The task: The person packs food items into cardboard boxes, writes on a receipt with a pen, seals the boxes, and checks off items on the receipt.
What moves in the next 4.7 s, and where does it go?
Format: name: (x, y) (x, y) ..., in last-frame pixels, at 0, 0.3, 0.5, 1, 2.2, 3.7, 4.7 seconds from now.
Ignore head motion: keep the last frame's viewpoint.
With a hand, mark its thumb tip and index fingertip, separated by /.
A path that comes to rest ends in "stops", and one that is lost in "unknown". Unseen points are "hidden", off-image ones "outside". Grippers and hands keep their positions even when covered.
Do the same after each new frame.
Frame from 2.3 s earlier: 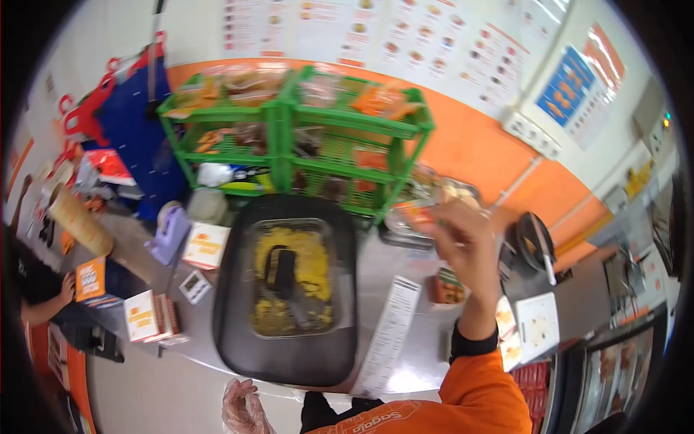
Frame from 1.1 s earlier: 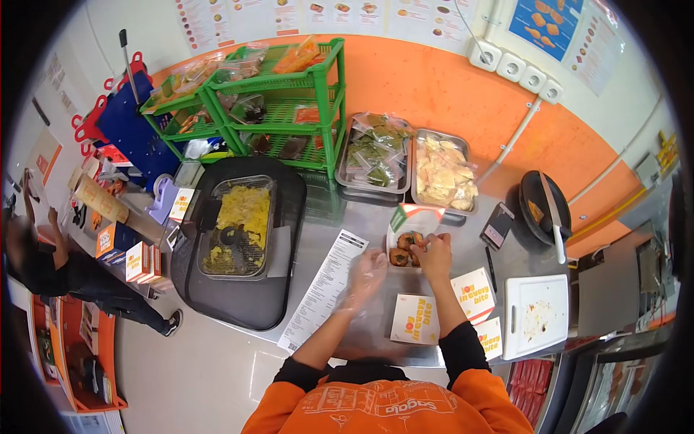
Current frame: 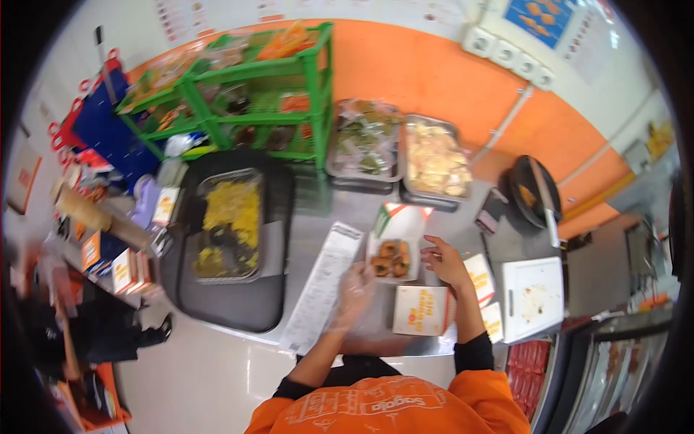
black pen: (486, 250) (486, 250) (488, 247) (368, 306) (336, 307) (483, 357) (132, 216)
long paper receipt: (323, 286) (323, 286) (325, 285) (330, 290) (330, 290) (331, 300) (276, 271)
small white printed food box: (491, 322) (491, 322) (491, 322) (491, 322) (491, 322) (480, 327) (139, 210)
left hand: (371, 269)/(366, 267) (318, 315)/(311, 309) (291, 330)/(283, 322) (301, 338)/(294, 326) (302, 340)/(311, 333) (302, 328)/(309, 331) (301, 319)/(311, 333)
right hand: (429, 256)/(425, 238) (496, 260)/(500, 254) (493, 264)/(501, 257) (345, 301)/(345, 295) (324, 296)/(328, 290) (467, 346)/(496, 335) (133, 234)/(143, 199)

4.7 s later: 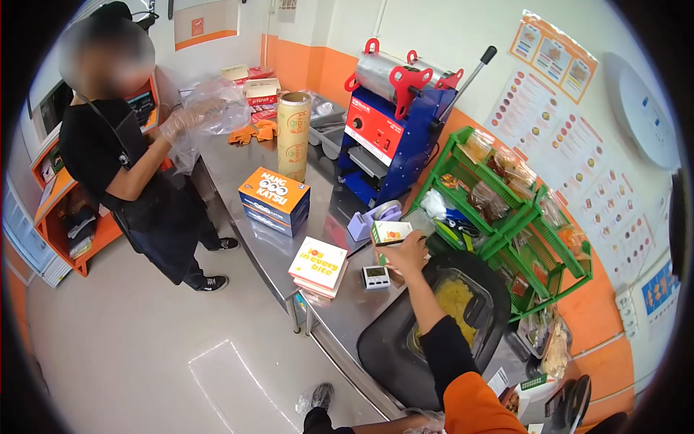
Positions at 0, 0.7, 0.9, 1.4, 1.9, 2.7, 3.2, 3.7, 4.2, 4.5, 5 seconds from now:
black pen: (399, 241) (364, 239) (366, 235) (399, 254) (503, 433) (476, 429) (478, 429) (475, 430) stops
long paper receipt: (498, 383) (498, 383) (498, 383) (498, 383) (498, 406) stops
small white printed food box: (393, 234) (358, 240) (362, 235) (359, 245) stops
right hand: (377, 251)/(413, 236) (345, 248)/(381, 230) (347, 245)/(382, 227) (400, 236)/(408, 225) (499, 418)/(500, 416) (471, 416)/(474, 415) stops

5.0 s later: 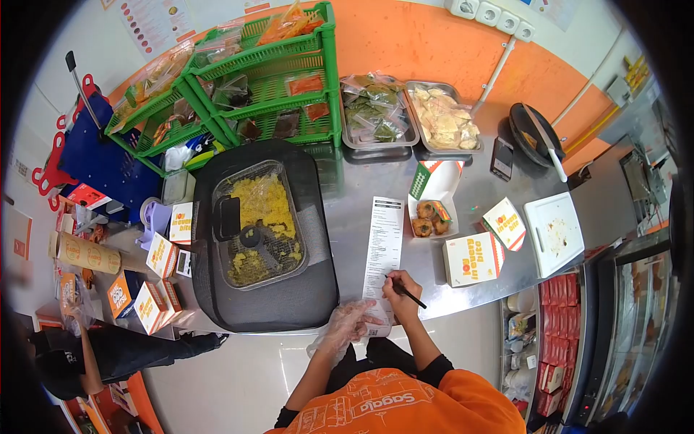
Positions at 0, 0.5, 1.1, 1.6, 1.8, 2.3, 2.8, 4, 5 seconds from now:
black pen: (407, 292) (405, 294) (401, 294) (403, 293) (403, 293) (403, 294) (407, 296) (419, 319) (535, 230)
left hand: (369, 303)/(375, 304) (368, 303)/(374, 304) (370, 305)/(375, 304) (369, 303)/(376, 304) (370, 302)/(375, 304) (370, 303)/(376, 305) (372, 304)/(375, 303) (373, 304)/(373, 306) (524, 254)/(512, 244)
right hand: (388, 279)/(389, 277) (385, 282)/(387, 280) (384, 281)/(386, 278) (385, 280)/(387, 279) (386, 281)/(387, 278) (386, 281)/(387, 279) (389, 282)/(390, 280) (413, 294)/(410, 288) (527, 228)/(531, 207)

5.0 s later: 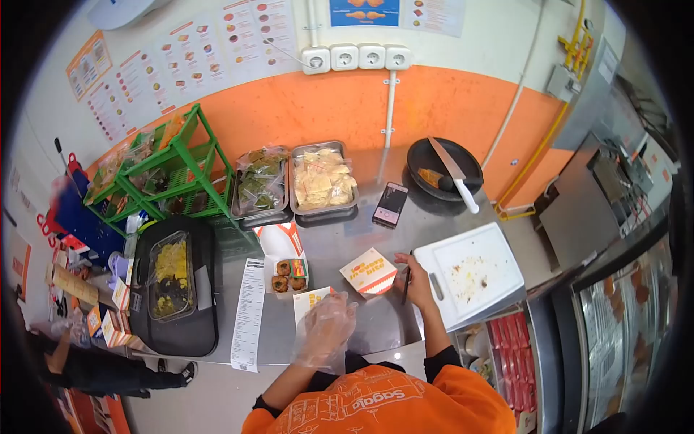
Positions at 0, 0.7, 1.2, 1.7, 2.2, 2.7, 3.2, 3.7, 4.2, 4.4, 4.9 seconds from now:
black pen: (408, 279) (395, 265) (391, 290) (168, 374) (119, 223) (127, 203) (84, 311) (99, 343) (110, 350) (134, 346) (150, 323)
white printed nugget box: (369, 273) (375, 268) (357, 297) (172, 379) (126, 368) (112, 340) (110, 333) (106, 334) (87, 324) (75, 299) (102, 291)
orange and green sauce packet: hidden hidden hidden hidden hidden hidden (78, 310) (93, 333) (91, 320) (79, 296) (104, 291)
left hand: (355, 309)/(344, 298) (320, 316)/(308, 306) (274, 341)/(286, 326) (143, 371)/(161, 371) (102, 365)/(114, 364) (90, 340)/(101, 340) (89, 334)/(99, 331) (86, 336)/(96, 332) (72, 326)/(83, 319) (63, 301)/(69, 294) (88, 283)/(94, 282)
right hand: (395, 277)/(398, 254) (380, 247)/(381, 239) (367, 257)/(365, 254) (148, 357)/(154, 357) (115, 214)/(113, 213) (127, 206)/(130, 198) (80, 306)/(79, 303) (98, 337)/(93, 333) (104, 333)/(101, 324) (130, 325)/(130, 319) (146, 300)/(152, 301)

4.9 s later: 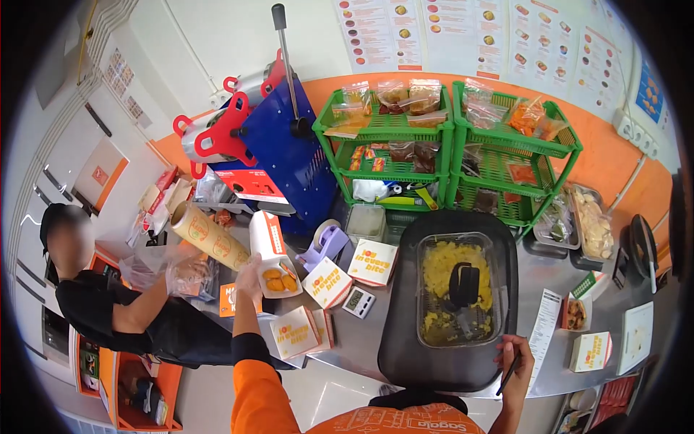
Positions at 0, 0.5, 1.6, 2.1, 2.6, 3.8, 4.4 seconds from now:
black pen: (509, 373) (442, 345) (296, 289) (479, 377) (498, 335) (455, 348) (446, 351)
white printed nugget box: (275, 266) (279, 264) (267, 265) (454, 326) (462, 318) (469, 309) (466, 308)
orange and green sauce packet: (287, 269) hidden (280, 267) (470, 329) (470, 321) hidden hidden
left hand: (259, 252)/(265, 251) (265, 245)/(262, 244) (237, 251)/(230, 232) (411, 289)/(428, 271) (436, 281)/(442, 256) (438, 320)/(433, 317) (435, 323)/(430, 328)
right hand: (508, 342)/(504, 340) (429, 321)/(430, 311) (298, 289)/(287, 288) (474, 366)/(473, 361) (501, 315)/(502, 286) (454, 330)/(462, 312) (441, 331)/(447, 311)

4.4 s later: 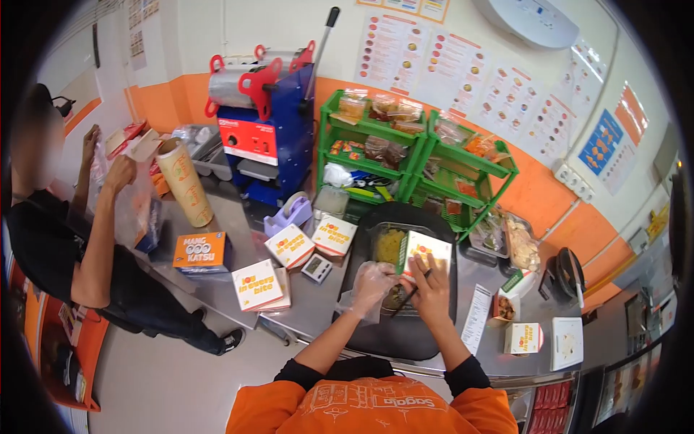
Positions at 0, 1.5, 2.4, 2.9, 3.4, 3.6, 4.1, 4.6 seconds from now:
black pen: (409, 296) (446, 280) (311, 245) (454, 341) (535, 375) (527, 368) stops
white printed nugget box: (425, 260) (428, 260) (308, 235) stops
stack of white printed food boxes: (260, 286) (244, 283) (224, 263) stops
left hand: (397, 277)/(391, 282) (272, 297)/(243, 289) (253, 315)/(206, 302) (304, 342)/(241, 324) (446, 347)/(420, 325) (471, 352)/(466, 345) (489, 372)/(486, 368) (473, 370)/(468, 369)
right hand: (403, 281)/(412, 259) (441, 264)/(444, 264) (316, 236)/(330, 232) (458, 314)/(466, 301) (536, 365)/(532, 365) (534, 357)/(532, 354) (531, 352)/(529, 351) (525, 356)/(526, 350)

